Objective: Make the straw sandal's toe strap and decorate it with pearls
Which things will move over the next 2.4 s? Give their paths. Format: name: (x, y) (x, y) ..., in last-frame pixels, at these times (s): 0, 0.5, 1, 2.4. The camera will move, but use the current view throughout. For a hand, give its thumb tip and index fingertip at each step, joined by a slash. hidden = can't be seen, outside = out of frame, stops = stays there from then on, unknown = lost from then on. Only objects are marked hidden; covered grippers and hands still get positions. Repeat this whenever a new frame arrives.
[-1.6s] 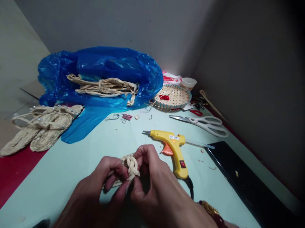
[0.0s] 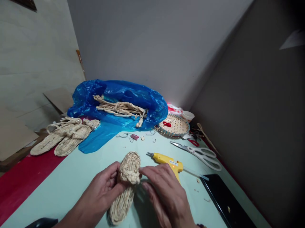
small woven straw sandal with braided strap: (125, 187) (125, 192) (136, 201) (126, 193)
left hand: (133, 179)/(129, 177) (134, 184)/(129, 187) (140, 205)/(146, 192) (135, 178)/(128, 157)
right hand: (148, 183)/(139, 174) (132, 194)/(134, 171) (141, 192)/(140, 167) (143, 186)/(142, 186)

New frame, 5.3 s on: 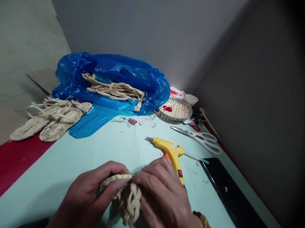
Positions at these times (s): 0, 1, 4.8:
small woven straw sandal with braided strap: (126, 195) (120, 173) (82, 169)
right hand: (139, 189)/(133, 186) (126, 188)/(131, 153) (119, 154)/(115, 145)

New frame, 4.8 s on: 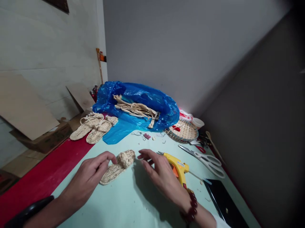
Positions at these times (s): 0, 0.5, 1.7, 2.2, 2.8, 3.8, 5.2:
small woven straw sandal with braided strap: (118, 167) (123, 166) (207, 164) (201, 159) (203, 158) (196, 146) (146, 151)
left hand: (111, 159)/(114, 166) (126, 171)/(127, 169) (196, 161)/(185, 162) (204, 158)/(189, 162) (192, 156)/(191, 160) (186, 139)/(183, 128) (137, 134)/(139, 136)
right hand: (142, 161)/(138, 153) (131, 163)/(129, 155) (207, 172)/(196, 150) (195, 159)/(195, 147) (210, 166)/(209, 162) (194, 157)/(199, 153) (148, 161)/(154, 162)

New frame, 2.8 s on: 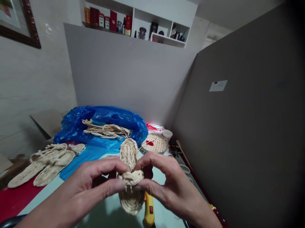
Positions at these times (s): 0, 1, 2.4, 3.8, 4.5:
small woven straw sandal with braided strap: (131, 177) (130, 166) (106, 179) (99, 193) (109, 183)
left hand: (125, 177)/(128, 181) (121, 160)/(123, 149) (94, 162)/(99, 163) (104, 177)/(106, 176) (106, 181)/(105, 176)
right hand: (131, 184)/(136, 180) (126, 177)/(140, 171) (109, 191)/(117, 190) (109, 186)/(102, 189) (117, 176)/(117, 182)

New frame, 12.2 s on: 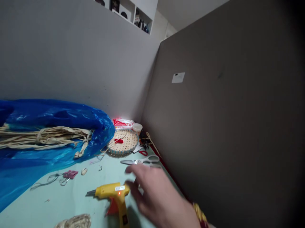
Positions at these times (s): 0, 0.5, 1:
right hand: (130, 184)/(127, 179) (135, 157)/(137, 157) (115, 218)/(125, 216)

